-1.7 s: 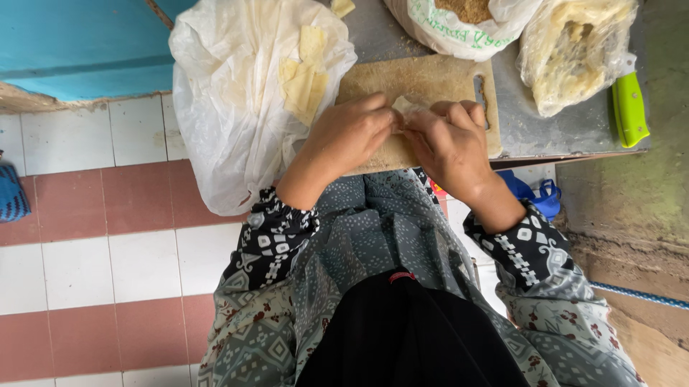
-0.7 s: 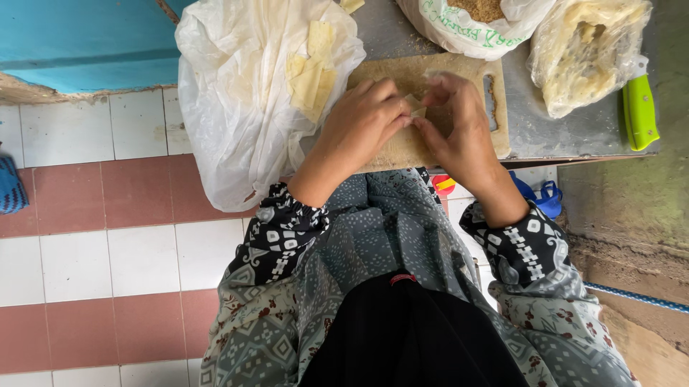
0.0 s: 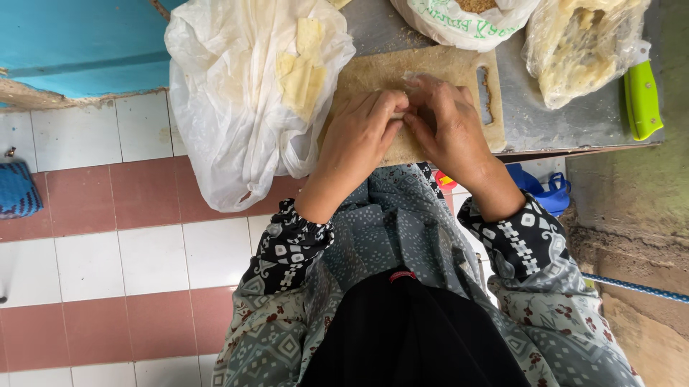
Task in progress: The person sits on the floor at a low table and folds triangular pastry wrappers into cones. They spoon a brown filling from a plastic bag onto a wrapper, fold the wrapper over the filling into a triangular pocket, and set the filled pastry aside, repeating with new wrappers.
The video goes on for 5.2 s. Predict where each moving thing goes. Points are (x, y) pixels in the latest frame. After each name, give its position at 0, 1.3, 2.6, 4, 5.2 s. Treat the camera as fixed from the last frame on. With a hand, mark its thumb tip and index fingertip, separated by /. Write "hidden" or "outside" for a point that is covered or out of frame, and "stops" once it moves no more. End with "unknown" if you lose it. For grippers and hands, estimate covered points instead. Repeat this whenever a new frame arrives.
pale pastry wrapper: (398, 114) (402, 95) hidden hidden hidden
pale pastry wrapper: hidden hidden hidden (368, 99) (403, 109)
left hand: (400, 121)/(400, 103) (384, 112)/(376, 60) (272, 121)/(261, 112) (364, 107)/(366, 92) (385, 95)/(375, 57)
right hand: (408, 119)/(415, 78) (416, 108)/(424, 53) outside (386, 65)/(381, 1) (486, 94)/(489, 59)

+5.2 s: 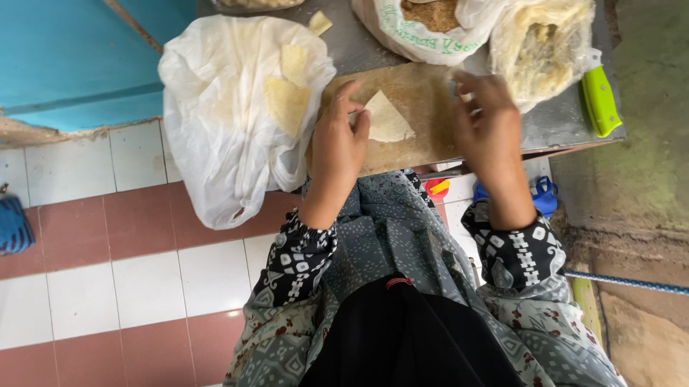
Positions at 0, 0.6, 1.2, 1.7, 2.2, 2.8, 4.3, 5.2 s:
pale pastry wrapper: (385, 120) (451, 90) (390, 127) stops
left hand: (369, 109)/(356, 75) (432, 92)/(427, 45) (367, 128)/(354, 94) (366, 130)/(357, 120) (370, 125)/(360, 122) (370, 132)/(360, 122) stops
right hand: (462, 103)/(462, 71) (548, 71)/(524, 66) (564, 73)/(547, 42) (566, 61)/(548, 33) (570, 64)/(552, 53) (434, 121)/(410, 100) outside outside

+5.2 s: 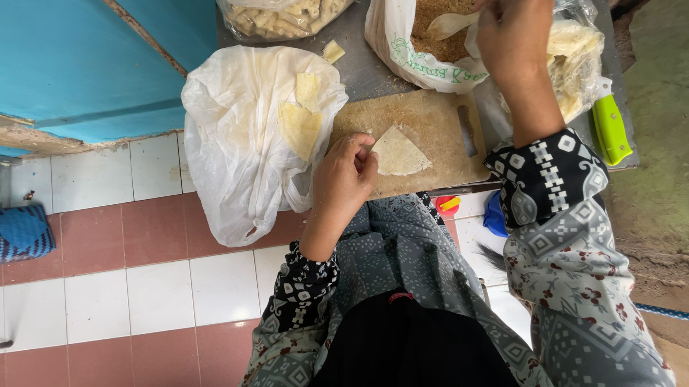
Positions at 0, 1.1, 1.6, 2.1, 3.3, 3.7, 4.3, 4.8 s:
white plastic spoon: (454, 24) (423, 147) (428, 139) hidden hidden (478, 25) hidden hidden
left hand: (375, 154)/(369, 143) (381, 155)/(374, 137) (393, 151)/(386, 127) (397, 152)/(391, 126) (398, 158)/(392, 148) (398, 158)/(393, 147) stops
right hand: (497, 12)/(485, 9) (466, 146)/(458, 143) (453, 153)/(449, 144) (505, 33)/(503, 26) (428, 156)/(438, 147) (432, 145)/(441, 142) (426, 143)/(434, 134) (417, 142)/(415, 132)

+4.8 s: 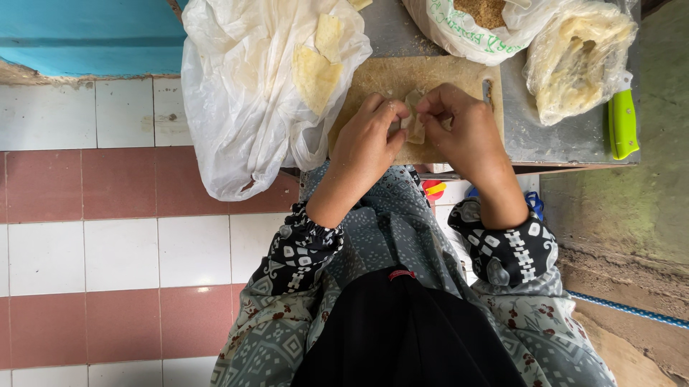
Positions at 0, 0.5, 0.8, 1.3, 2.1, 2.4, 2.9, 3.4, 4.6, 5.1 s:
pale pastry wrapper: (415, 117) (416, 116) (415, 112) (416, 109) (412, 107) (413, 104) (406, 105) (407, 103) (411, 90) hidden
left hand: (404, 131)/(403, 113) (407, 133)/(410, 125) (407, 139)/(408, 127) (413, 121)/(405, 118) (406, 114)/(400, 112) (411, 120)/(408, 114) (401, 115)/(403, 88) (402, 115)/(410, 81) (304, 87)/(261, 33) (299, 94)/(261, 51)
right hand: (426, 117)/(425, 106) (434, 131)/(431, 122) (427, 147)/(424, 130) (426, 125)/(431, 120) (419, 122)/(424, 116) (425, 112)/(431, 109) (413, 121)/(420, 104) (412, 122)/(418, 101) (420, 103)/(433, 41) unknown

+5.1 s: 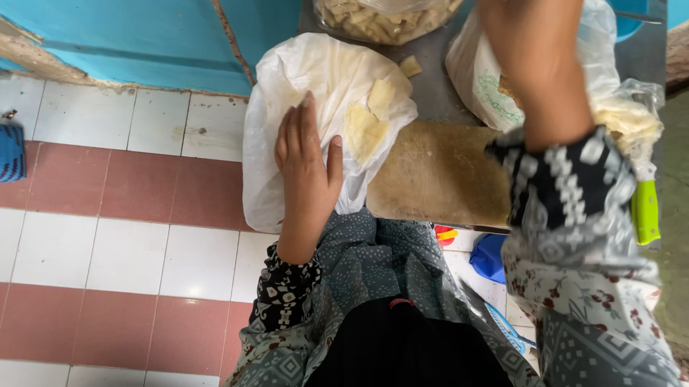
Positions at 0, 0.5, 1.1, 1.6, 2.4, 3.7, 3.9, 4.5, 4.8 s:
pale triangular pastry wrapper: hidden hidden hidden hidden (393, 148) (407, 191) (410, 194) (359, 177) (354, 180)
yellowish triangular pastry wrapper: (365, 132) (365, 132) (365, 132) (346, 127) (402, 157) (445, 207) (445, 209) (466, 138) (396, 146)
yellowish triangular pastry wrapper: hidden hidden hidden hidden (393, 153) (415, 194) (417, 195) (365, 181) (357, 186)
left hand: (337, 138)/(310, 98) (332, 137)/(325, 114) (329, 136)/(330, 124) (325, 134)/(323, 124) (390, 158)/(391, 136) (404, 200)/(406, 190) (402, 202)/(404, 191) (319, 179)/(328, 172) (348, 179)/(338, 163)

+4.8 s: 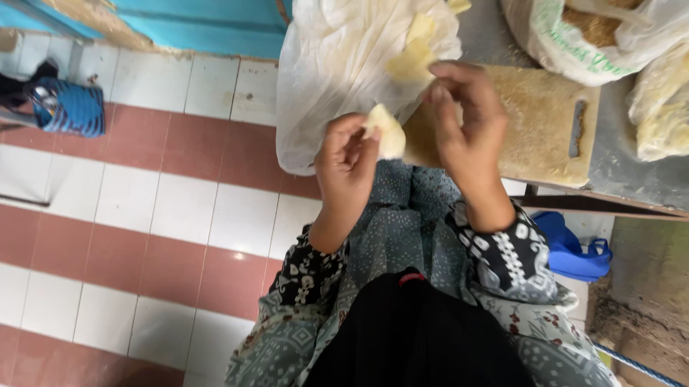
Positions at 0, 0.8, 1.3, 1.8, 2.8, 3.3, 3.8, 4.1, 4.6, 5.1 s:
pale triangular pastry wrapper: (385, 132) (443, 150) (447, 152) (466, 128) (475, 133) (478, 138) (540, 127) (476, 144) (462, 142) (462, 142)
yellowish triangular pastry wrapper: (385, 132) (434, 148) (446, 152) (416, 121) (415, 66) stops
left hand: (380, 130)/(369, 113) (432, 149)/(425, 112) (434, 145)/(427, 128) (380, 123)/(387, 116) (446, 122)/(434, 103) (456, 126)/(455, 116) (524, 109)/(519, 104) (455, 130)/(449, 125) (441, 136)/(434, 124) (440, 139)/(428, 136)
right hand: (425, 95)/(427, 68) (471, 154)/(477, 131) (464, 151)/(460, 143) (502, 137)/(498, 137) (495, 120)/(498, 101) (512, 126)/(516, 111) (664, 112)/(660, 94) (680, 117)/(664, 103) (485, 156)/(475, 115) (491, 164)/(486, 118)

